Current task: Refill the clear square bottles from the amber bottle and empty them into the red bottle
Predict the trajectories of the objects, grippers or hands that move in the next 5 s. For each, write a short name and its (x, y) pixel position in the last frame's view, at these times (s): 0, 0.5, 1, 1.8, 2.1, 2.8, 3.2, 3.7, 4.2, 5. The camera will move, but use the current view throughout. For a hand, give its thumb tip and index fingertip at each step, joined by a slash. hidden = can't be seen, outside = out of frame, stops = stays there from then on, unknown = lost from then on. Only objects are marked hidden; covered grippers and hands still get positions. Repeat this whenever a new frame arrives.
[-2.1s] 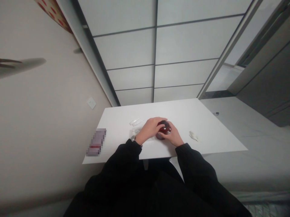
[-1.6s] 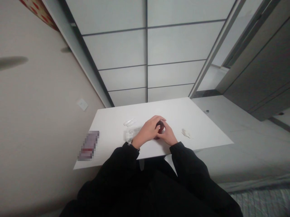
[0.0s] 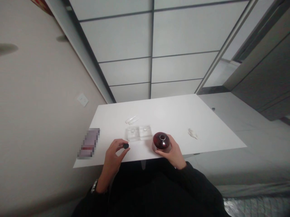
dark red round bottle: (161, 142) (157, 142) (157, 142) (157, 142) (157, 142) (150, 145) (148, 137) (147, 135) (148, 137) (148, 138)
small black bottle cap: (126, 146) (139, 148) (152, 137) (165, 127) stops
left hand: (128, 147)/(128, 144) (139, 149)/(138, 146) (169, 178)/(164, 160) (136, 140)/(130, 126) (136, 139)/(129, 125) (133, 142)/(127, 129) (133, 142)/(126, 130) (133, 143)/(126, 129) (130, 144)/(123, 127) (135, 140)/(134, 122)
right hand: (155, 150)/(160, 135) (153, 156)/(165, 135) (159, 175)/(158, 164) (165, 129)/(163, 125) (167, 131)/(166, 126) (144, 152)/(151, 134) (142, 143)/(149, 129) (142, 142)/(149, 128) (144, 145)/(153, 131) (144, 145)/(150, 130)

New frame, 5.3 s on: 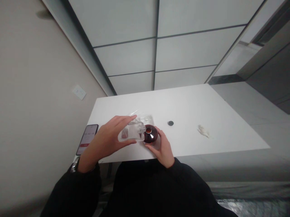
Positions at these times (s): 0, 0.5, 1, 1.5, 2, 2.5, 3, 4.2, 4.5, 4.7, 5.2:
left hand: (137, 139)/(136, 117) (136, 139)/(138, 116) (136, 138)/(139, 116) (135, 137)/(140, 115) (135, 137)/(140, 115) (135, 137)/(141, 116) (135, 137)/(141, 116) (134, 137)/(142, 116) stops

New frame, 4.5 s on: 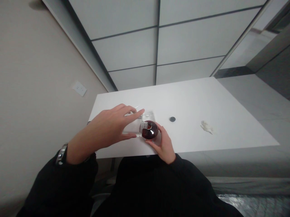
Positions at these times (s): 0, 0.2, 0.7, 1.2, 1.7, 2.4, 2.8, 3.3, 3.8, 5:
clear square glass bottle: (133, 126) (133, 126) (134, 126) (134, 126) (135, 125) (137, 125) (137, 126) (140, 125) stops
left hand: (133, 132)/(142, 112) (133, 132)/(143, 112) (132, 132)/(143, 112) (132, 131)/(144, 111) (132, 131)/(145, 112) (133, 131)/(146, 112) (134, 131)/(146, 113) (135, 131)/(146, 114) stops

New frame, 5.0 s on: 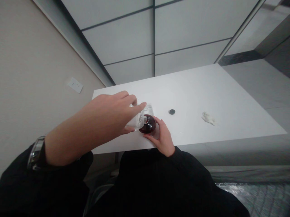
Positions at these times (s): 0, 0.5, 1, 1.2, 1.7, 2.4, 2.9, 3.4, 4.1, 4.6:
clear square glass bottle: (137, 119) (137, 120) (138, 120) (138, 121) (141, 121) (144, 122) (146, 122) (146, 123) (131, 119) (127, 121)
left hand: (132, 124)/(142, 110) (131, 125)/(144, 110) (133, 125)/(143, 111) (133, 125)/(143, 112) (137, 124)/(144, 114) (134, 122)/(143, 116) (137, 119)/(141, 119) (139, 124)/(144, 118) (130, 126)/(145, 106) (128, 127)/(140, 104)

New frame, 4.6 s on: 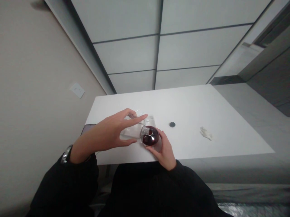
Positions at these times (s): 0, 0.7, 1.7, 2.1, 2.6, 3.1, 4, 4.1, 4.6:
dark red round bottle: (151, 137) (152, 137) (152, 138) (152, 139) (153, 140) (154, 140) (155, 142) (155, 142) (153, 138)
clear square glass bottle: (133, 131) (132, 130) (135, 128) (140, 128) (145, 129) (148, 129) (152, 131) (153, 131) (145, 127)
left hand: (133, 137)/(147, 116) (134, 141)/(137, 117) (138, 138)/(146, 109) (140, 137)/(154, 110) (144, 136)/(159, 112) (149, 137)/(161, 112) (156, 138)/(164, 118) (157, 139)/(164, 119) (148, 136)/(156, 113)

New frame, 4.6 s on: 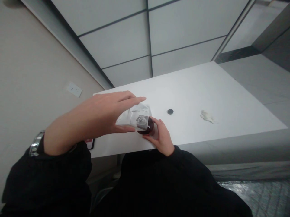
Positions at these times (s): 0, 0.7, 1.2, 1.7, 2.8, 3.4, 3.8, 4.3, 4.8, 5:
clear square glass bottle: (135, 118) (121, 120) (122, 121) (126, 122) (125, 119) stops
crumpled white tissue: (207, 116) (207, 116) (207, 116) (207, 116) (206, 118) (166, 135) (160, 140) (130, 146) (144, 144) (160, 139)
left hand: (137, 126)/(145, 102) (124, 129)/(129, 109) (123, 128)/(115, 117) (127, 129)/(120, 116) (124, 129)/(112, 111) (120, 128)/(111, 112) (119, 128)/(111, 112) (117, 126)/(113, 113) (115, 125)/(113, 113) (115, 125)/(113, 113)
right hand: (143, 135)/(148, 118) (143, 135)/(148, 119) (144, 136)/(151, 119) (167, 131)/(160, 125) (202, 120)/(200, 113) (170, 146)/(162, 135) (166, 152)/(158, 141) (137, 155)/(127, 149) (154, 154)/(143, 147) (164, 154)/(158, 142)

